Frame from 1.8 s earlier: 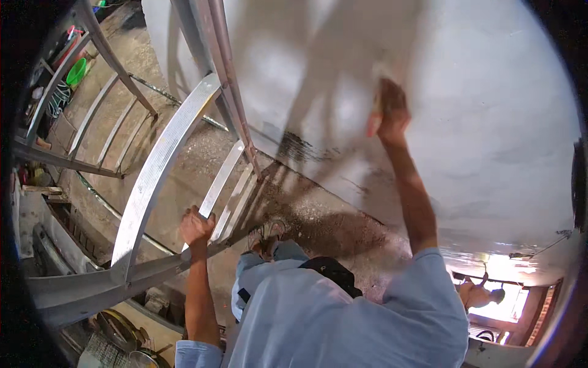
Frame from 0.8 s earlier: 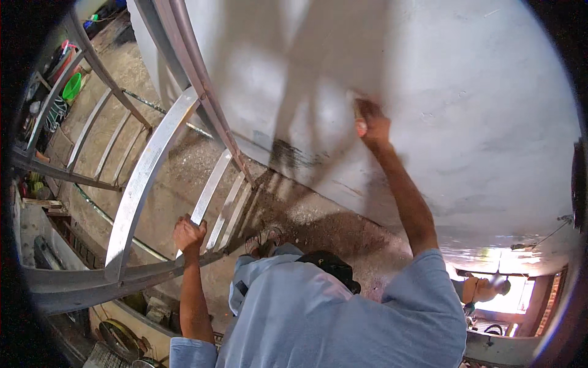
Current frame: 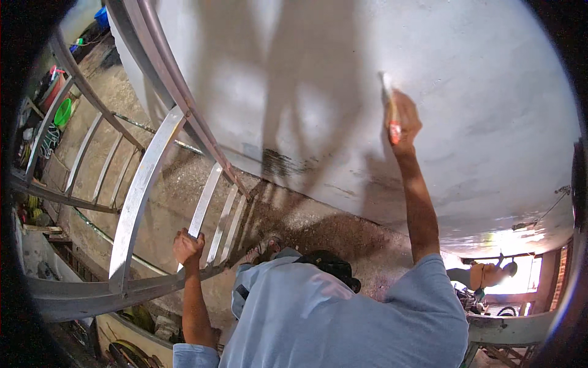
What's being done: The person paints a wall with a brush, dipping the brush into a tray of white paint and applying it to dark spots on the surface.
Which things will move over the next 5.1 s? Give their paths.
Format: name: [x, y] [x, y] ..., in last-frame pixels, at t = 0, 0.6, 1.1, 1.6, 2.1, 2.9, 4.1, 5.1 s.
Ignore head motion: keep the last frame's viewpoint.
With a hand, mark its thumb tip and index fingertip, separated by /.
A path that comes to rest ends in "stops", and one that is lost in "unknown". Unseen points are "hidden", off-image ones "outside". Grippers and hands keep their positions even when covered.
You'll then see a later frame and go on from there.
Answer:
paintbrush with red-tipped wooden handle: [390, 106] [276, 96] [304, 36] [298, 14] [261, 81] [286, 116] [352, 303] [367, 326]
left hand: [199, 236]/[186, 233] [201, 237]/[186, 234] [200, 236]/[186, 233] [200, 236]/[186, 233] [200, 236]/[187, 234] [200, 236]/[184, 232] [193, 230]/[184, 225] [170, 221]/[163, 216]
right hand: [387, 106]/[389, 98] [280, 96]/[276, 85] [298, 46]/[296, 26] [293, 18]/[295, 10] [261, 78]/[260, 73] [286, 119]/[292, 118] [363, 305]/[360, 300] [375, 333]/[373, 326]

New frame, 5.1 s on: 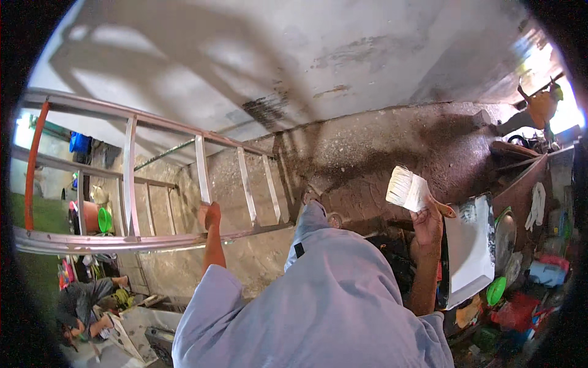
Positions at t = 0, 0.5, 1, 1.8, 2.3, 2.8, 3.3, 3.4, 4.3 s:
paintbrush with red-tipped wooden handle: [416, 194] [434, 206] [463, 233] [490, 280] [482, 276] [485, 282] [483, 273] [482, 266] [388, 120]
left hand: [214, 206]/[207, 207] [211, 200]/[204, 198] [211, 198]/[204, 197] [205, 195]/[203, 198] [202, 194]/[199, 194] [204, 195]/[203, 197] [205, 194]/[203, 191] [201, 195]/[198, 190] [226, 180]/[207, 166]
right hand: [430, 199]/[425, 192] [445, 213]/[443, 207] [471, 245]/[470, 239] [492, 275]/[490, 281] [485, 273]/[482, 281] [490, 283]/[486, 284] [486, 289]/[484, 284] [485, 284]/[482, 280] [395, 134]/[395, 123]

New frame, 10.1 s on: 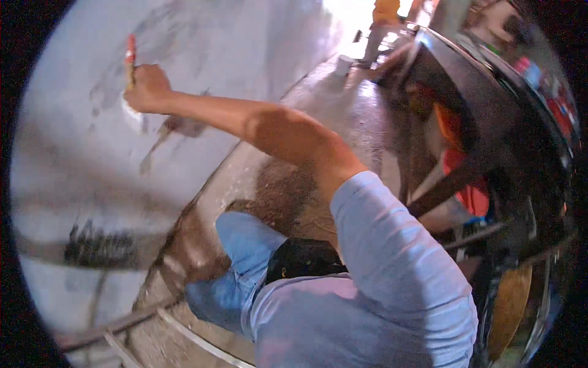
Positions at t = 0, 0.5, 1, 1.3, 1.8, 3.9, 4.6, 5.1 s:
paintbrush with red-tipped wooden handle: [131, 90] [200, 71] [239, 153] [210, 197] [203, 226] [175, 241] [177, 248] [182, 247]
black tray of white paint: [501, 87] [501, 87] [501, 87] [501, 87] [501, 87] hidden [280, 177] [286, 211]
right hand: [129, 92]/[138, 90] [196, 68]/[207, 72] [242, 159]/[237, 152] [215, 209]/[205, 196] [220, 221]/[208, 203] unknown

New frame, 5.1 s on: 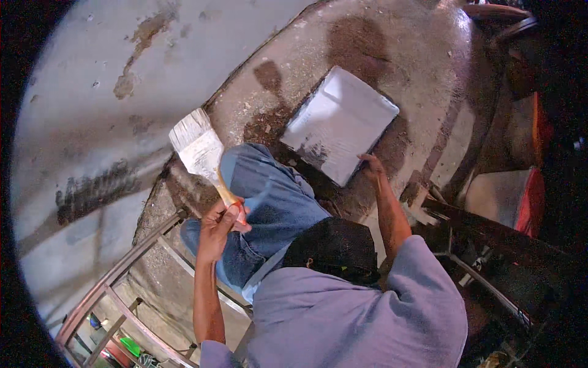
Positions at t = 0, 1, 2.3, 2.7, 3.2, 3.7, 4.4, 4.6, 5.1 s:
paintbrush with red-tipped wooden handle: [208, 165] [378, 103] [363, 109] [216, 122] [130, 177] [155, 178] [191, 124] [278, 95] [364, 103]
left hand: [235, 205]/[242, 200] [158, 241]/[140, 236] [133, 319]/[138, 317] [125, 292]/[128, 290] [127, 287]/[127, 281] [128, 284]/[126, 276] [127, 290]/[125, 278] [124, 294]/[122, 285] [114, 300]/[114, 294]
right hand: [362, 160]/[363, 155] [375, 102]/[377, 102] [376, 106]/[368, 102] [222, 116]/[218, 106] [135, 177]/[125, 177] [155, 179]/[148, 178] [200, 114]/[193, 112] [288, 79]/[284, 76] [361, 101]/[366, 98]

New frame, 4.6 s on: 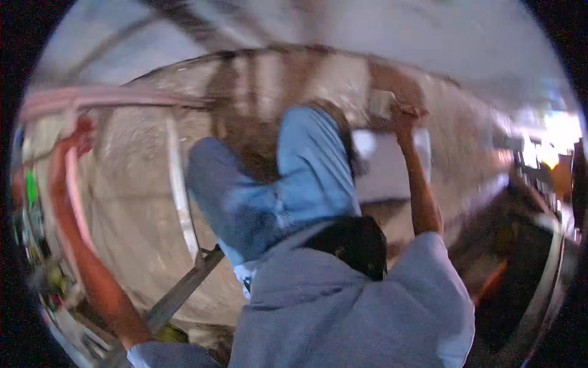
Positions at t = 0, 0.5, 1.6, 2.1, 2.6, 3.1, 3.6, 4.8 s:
paintbrush with red-tipped wooden handle: [392, 106] [425, 173] [429, 182] [420, 162] [349, 27] outside [162, 15] hidden
left hand: [79, 136]/[85, 123] [62, 132]/[68, 125] [64, 128]/[70, 122] [67, 129]/[74, 123] [84, 127]/[89, 124] [93, 117]/[97, 118] [94, 117]/[97, 119] [92, 121]/[94, 124]
right hand: [411, 106]/[412, 101] [425, 169]/[429, 171] [432, 182]/[430, 178] [427, 170]/[426, 166] [355, 44]/[359, 30] unknown

